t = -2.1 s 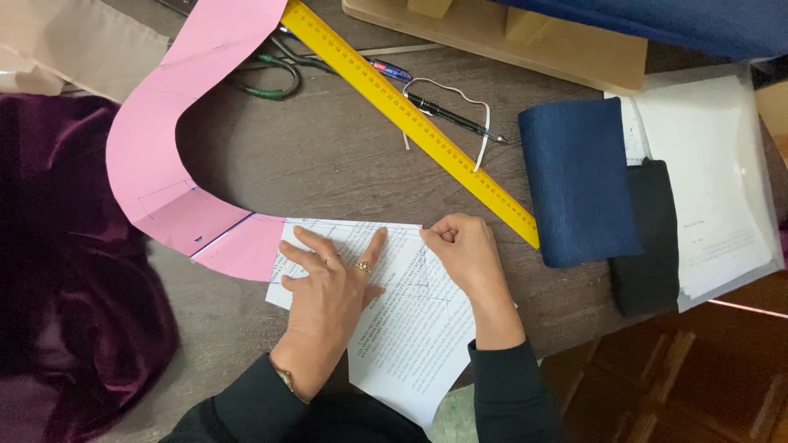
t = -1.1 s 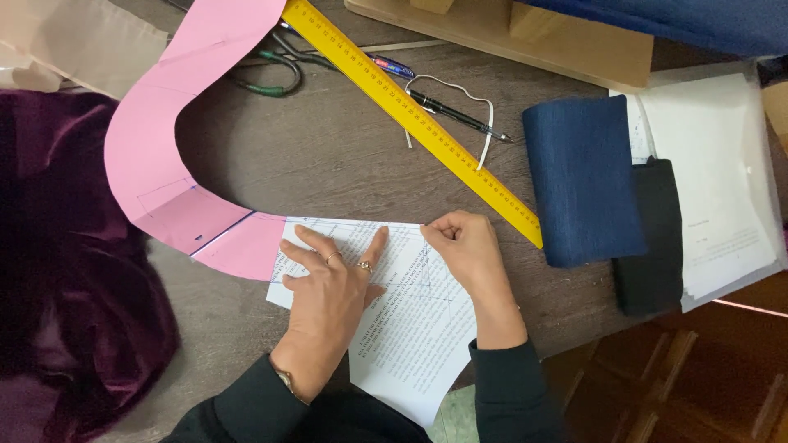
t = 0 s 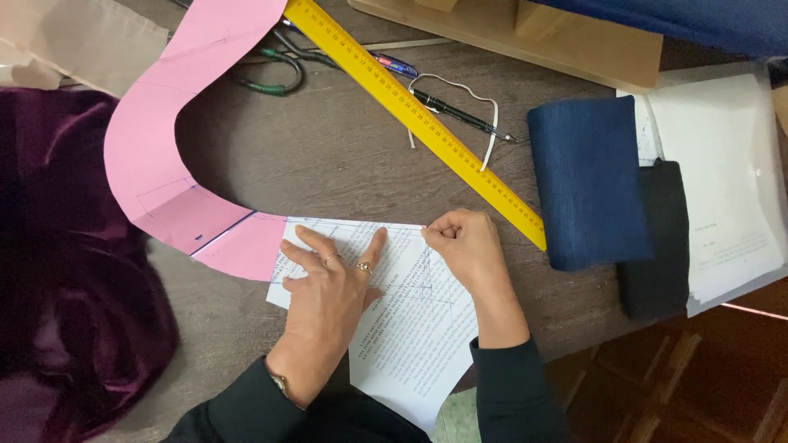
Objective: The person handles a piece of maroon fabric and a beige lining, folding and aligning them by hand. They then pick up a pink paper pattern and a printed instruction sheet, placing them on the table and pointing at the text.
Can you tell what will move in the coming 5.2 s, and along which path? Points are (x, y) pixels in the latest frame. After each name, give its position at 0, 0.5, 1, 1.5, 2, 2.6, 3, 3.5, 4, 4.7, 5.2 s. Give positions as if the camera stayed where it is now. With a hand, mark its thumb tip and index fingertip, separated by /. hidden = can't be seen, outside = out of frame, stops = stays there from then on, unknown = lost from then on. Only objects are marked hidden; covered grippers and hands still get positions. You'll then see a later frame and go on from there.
left hand: (382, 294)/(382, 227) (381, 294)/(381, 227) (382, 293)/(381, 227) (381, 295)/(381, 228) (382, 295)/(379, 226) (366, 291)/(339, 237) (377, 299)/(382, 235) (376, 295)/(403, 235) (377, 299)/(386, 239) (366, 296)/(378, 247) (382, 313)/(384, 243)
right hand: (422, 231)/(428, 239) (423, 232)/(430, 240) (423, 230)/(433, 242) (420, 234)/(429, 243) (422, 233)/(428, 242) (426, 233)/(433, 241) (425, 235)/(433, 242) (437, 242)/(440, 235) (391, 283)/(404, 237) (428, 291)/(438, 248) (427, 294)/(446, 248)

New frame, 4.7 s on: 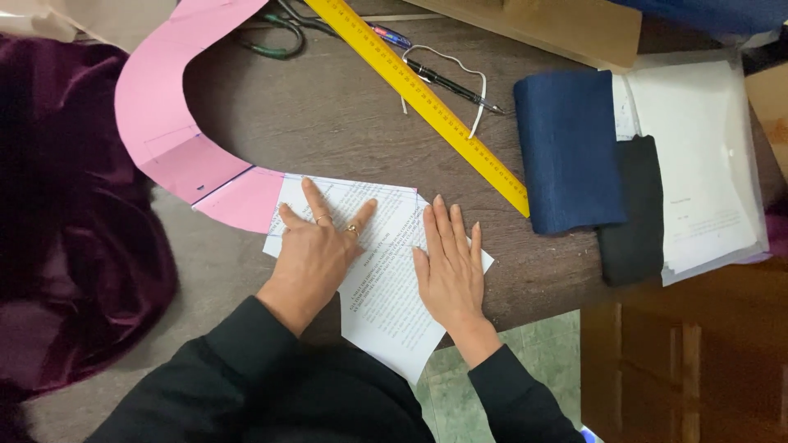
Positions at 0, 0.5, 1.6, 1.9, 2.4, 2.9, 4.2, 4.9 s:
left hand: (356, 250)/(369, 204) (372, 266)/(374, 200) (376, 272)/(372, 199) (376, 276)/(371, 202) (366, 275)/(363, 199) (366, 274)/(363, 201) (365, 264)/(336, 196) (362, 267)/(353, 199)
right hand: (415, 248)/(425, 208) (414, 250)/(433, 207) (412, 251)/(441, 207) (427, 238)/(448, 200) (410, 201)/(427, 177) (407, 200)/(418, 192) (418, 181)/(408, 198) (418, 190)/(419, 193)

